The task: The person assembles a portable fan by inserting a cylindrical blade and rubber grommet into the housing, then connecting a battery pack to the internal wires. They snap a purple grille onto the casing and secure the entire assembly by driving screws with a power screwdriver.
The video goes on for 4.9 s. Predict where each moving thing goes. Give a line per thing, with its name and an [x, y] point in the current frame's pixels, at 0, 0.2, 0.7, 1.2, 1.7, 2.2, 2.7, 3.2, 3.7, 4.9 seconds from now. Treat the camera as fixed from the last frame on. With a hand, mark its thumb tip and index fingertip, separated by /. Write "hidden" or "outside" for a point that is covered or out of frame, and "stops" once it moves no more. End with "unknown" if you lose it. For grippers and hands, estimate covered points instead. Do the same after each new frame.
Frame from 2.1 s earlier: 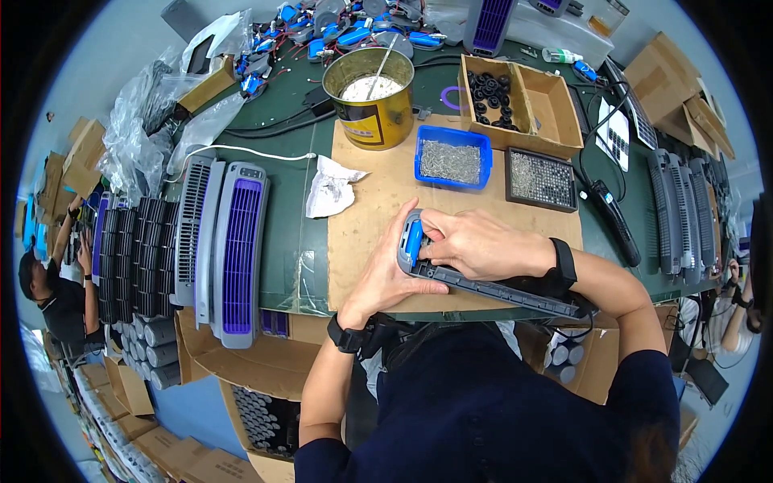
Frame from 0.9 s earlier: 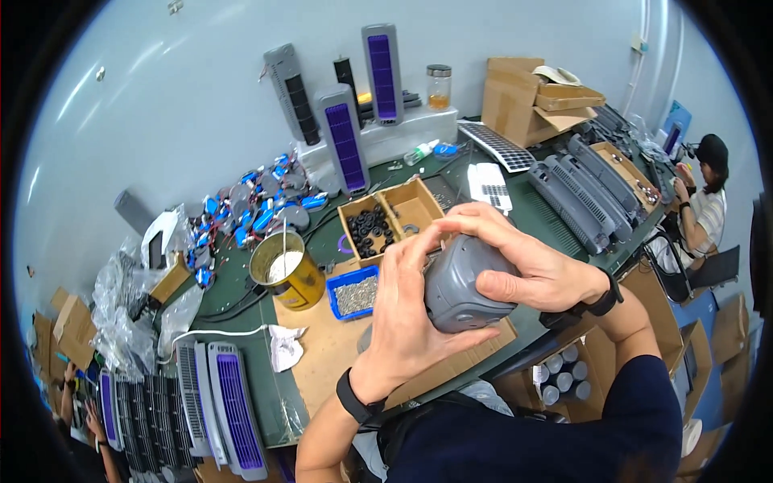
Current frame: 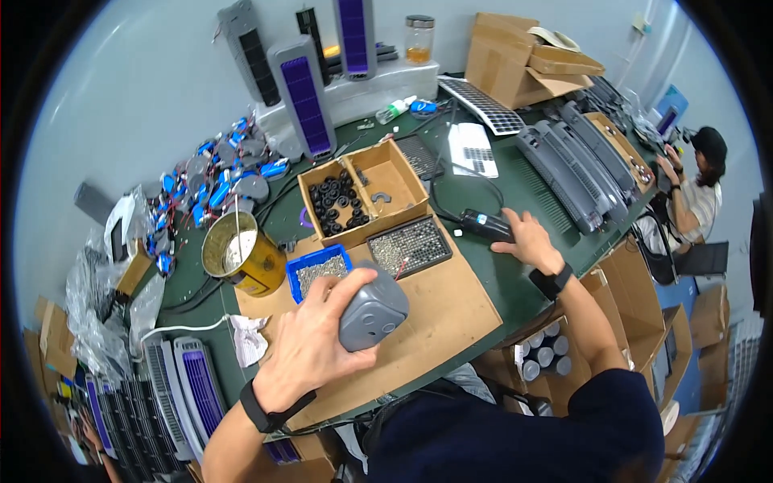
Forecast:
gray fan housing with blade and battery: [366, 314] [332, 349] [338, 351] [339, 349] [336, 353] [335, 357] [336, 358] [335, 354] [379, 376] [402, 397]
black power screwdriver: [495, 227] [507, 200] [469, 175] [458, 180] [517, 180] [481, 226] [469, 262] [489, 176] [460, 182] [476, 231]
left hand: [373, 345]/[372, 271] [378, 355]/[391, 290] [397, 355]/[410, 299] [397, 352]/[411, 296] [400, 349]/[410, 294] [401, 349]/[407, 292] [402, 347]/[407, 293] [390, 355]/[399, 289] [392, 412]/[362, 335] [417, 429]/[377, 360]
right hand: [496, 247]/[505, 212] [496, 221]/[503, 206] [500, 162]/[441, 157] [481, 171]/[425, 169] [570, 172]/[461, 127] [519, 224]/[406, 211] [416, 273]/[388, 255] [532, 174]/[455, 151] [490, 171]/[433, 166] [517, 177]/[419, 173]

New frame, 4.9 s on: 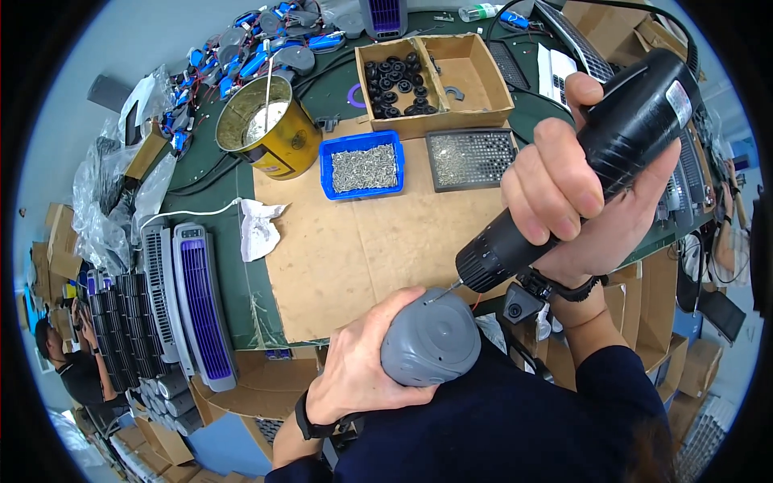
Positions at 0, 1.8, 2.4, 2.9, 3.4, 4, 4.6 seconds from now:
gray fan housing with blade and battery: [430, 339] [438, 338] [425, 327] [424, 322] [420, 323] [427, 324] [421, 321]
black power screwdriver: [586, 169] [593, 172] [568, 95] [559, 96] [602, 112] [585, 197] [582, 199]
left hand: [434, 379]/[414, 287] [436, 376]/[427, 281] [437, 370]/[407, 274] [438, 360]/[408, 271] [435, 362]/[405, 270] [436, 364]/[414, 272] [431, 356]/[412, 267]
right hand: [674, 134]/[575, 61] [672, 150]/[594, 115] [615, 107]/[543, 72] [602, 111]/[526, 81] [671, 141]/[594, 67] [671, 135]/[591, 85] [675, 155]/[605, 149]

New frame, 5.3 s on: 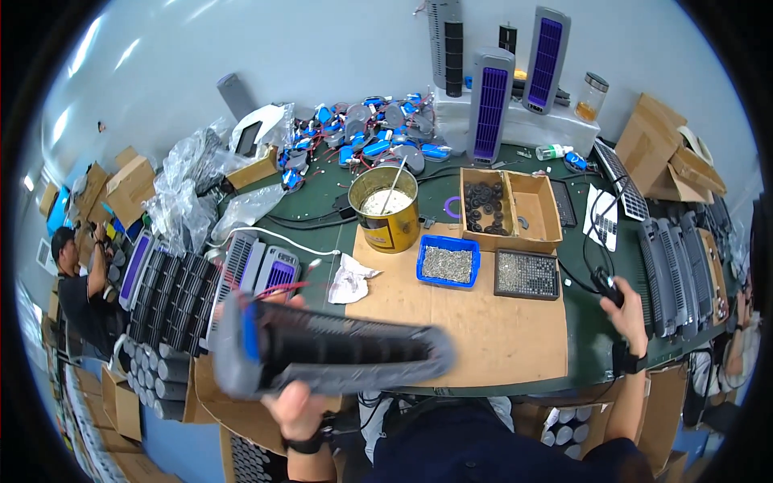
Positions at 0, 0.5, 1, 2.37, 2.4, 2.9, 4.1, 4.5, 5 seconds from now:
gray fan housing with blade and battery: [338, 350] [486, 333] [478, 344] [481, 343] [483, 343] [499, 343] [502, 344] [503, 342] [508, 340]
black power screwdriver: [614, 297] [607, 309] [616, 319] stops
purple grille in gray frame: [277, 280] [277, 280] [264, 319] [272, 328] [272, 330] [348, 301] [347, 302] stops
left hand: [305, 386]/[244, 301] [422, 366]/[407, 304] [282, 343]/[250, 313] [272, 360]/[282, 288] [272, 360]/[285, 290] [350, 336]/[370, 321] [430, 369]/[417, 344] [429, 369]/[416, 344] [331, 342]/[323, 328]
right hand: [606, 302]/[616, 278] [591, 313]/[594, 288] [471, 353]/[464, 339] [484, 331]/[477, 310] [490, 334]/[482, 313] [442, 355]/[442, 335] [444, 368]/[441, 362] [447, 369]/[442, 361] [473, 358]/[467, 350]

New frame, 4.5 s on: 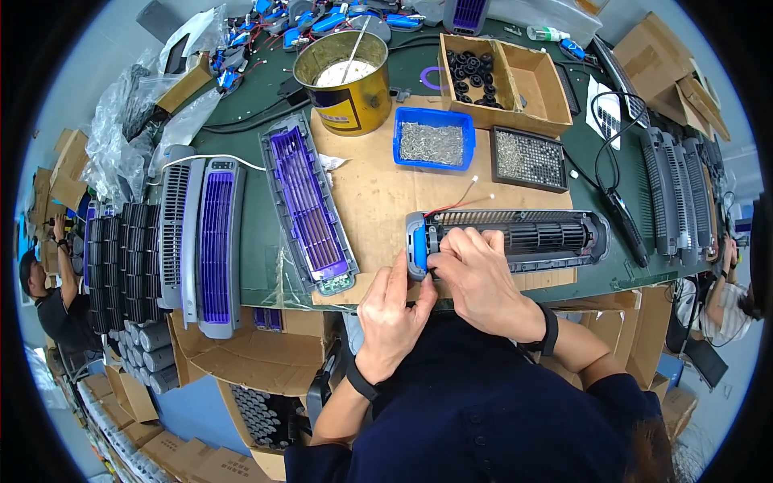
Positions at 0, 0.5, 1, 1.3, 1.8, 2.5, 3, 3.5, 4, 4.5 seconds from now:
gray fan housing with blade and battery: [510, 242] [531, 246] stops
purple grille in gray frame: [308, 205] [315, 210] [311, 234] [320, 229] [286, 187] [270, 191] [266, 188] [308, 151] [329, 134] [312, 145]
left hand: [422, 278]/[404, 248] [298, 258]/[287, 241] [283, 285]/[298, 265] [284, 283]/[341, 245] [339, 271]/[384, 197] [406, 298]/[407, 197] [406, 288]/[391, 189] [386, 275]/[411, 187] [431, 263]/[422, 235] [428, 268]/[410, 239]
right hand: [444, 277]/[438, 267] [478, 263]/[472, 254] [470, 244]/[467, 225] [461, 253]/[453, 242] [442, 266]/[429, 255] [428, 256]/[449, 224] [425, 253]/[449, 225] [441, 264]/[420, 230] [440, 264]/[428, 244] [438, 270]/[430, 245]

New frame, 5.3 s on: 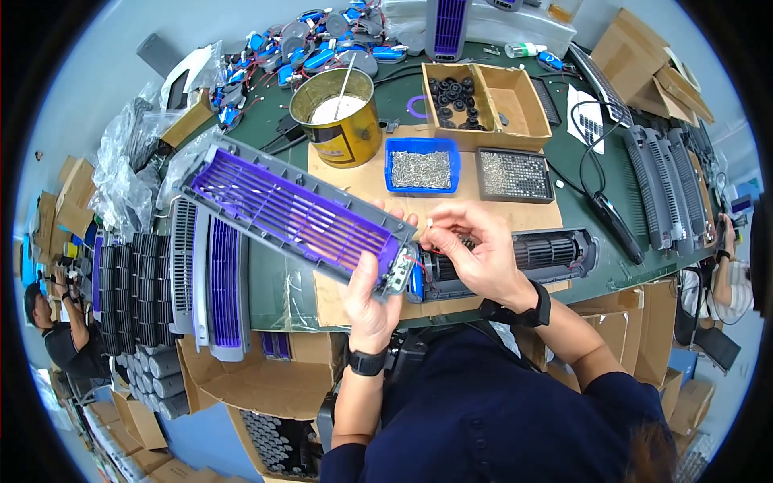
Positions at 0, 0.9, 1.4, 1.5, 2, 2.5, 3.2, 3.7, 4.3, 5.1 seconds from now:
gray fan housing with blade and battery: [507, 262] [507, 262] [507, 262] [507, 262] [515, 262] [512, 268] [512, 244] [518, 250] stops
purple grille in gray frame: [300, 217] [283, 173] [300, 188] [303, 187] [300, 201] [310, 203] [342, 198] [335, 204] [299, 197] [297, 195]
left hand: [363, 261]/[367, 204] [385, 290]/[390, 197] [336, 264]/[373, 191] [342, 264]/[376, 191] [335, 253]/[347, 192] [338, 258]/[355, 194] [431, 262]/[369, 220] [341, 199]/[388, 190] [339, 271]/[362, 191] [341, 266]/[377, 190]
right hand: [431, 235]/[426, 228] [425, 267]/[422, 254] [432, 280]/[418, 269] [433, 276]/[418, 265] [464, 289]/[452, 282] [433, 273]/[427, 262] [434, 288]/[430, 285] [436, 260]/[426, 248] [439, 271]/[431, 262] [429, 267]/[444, 266]

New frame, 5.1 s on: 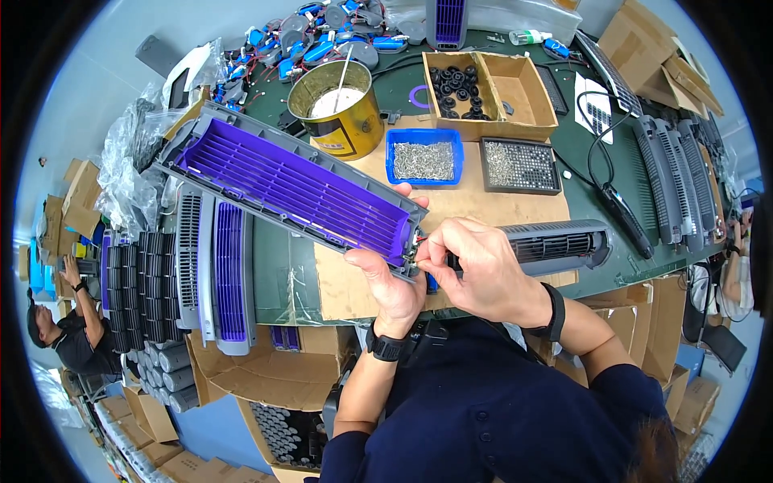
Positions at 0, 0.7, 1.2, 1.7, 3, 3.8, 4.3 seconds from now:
gray fan housing with blade and battery: [519, 252] [519, 252] [519, 252] [519, 252] [519, 252] [519, 252] [482, 222]
purple grille in gray frame: [295, 191] [301, 190] [296, 185] [400, 90] hidden hidden hidden
left hand: [338, 262]/[377, 183] [331, 257]/[378, 184] [338, 260]/[382, 188] [465, 286]/[413, 169] [402, 280]/[357, 227] [313, 263]/[289, 257] [455, 263]/[463, 77]
right hand: [430, 262]/[445, 261] [427, 265]/[439, 253] [422, 272]/[434, 257] [467, 296]/[428, 141] unknown

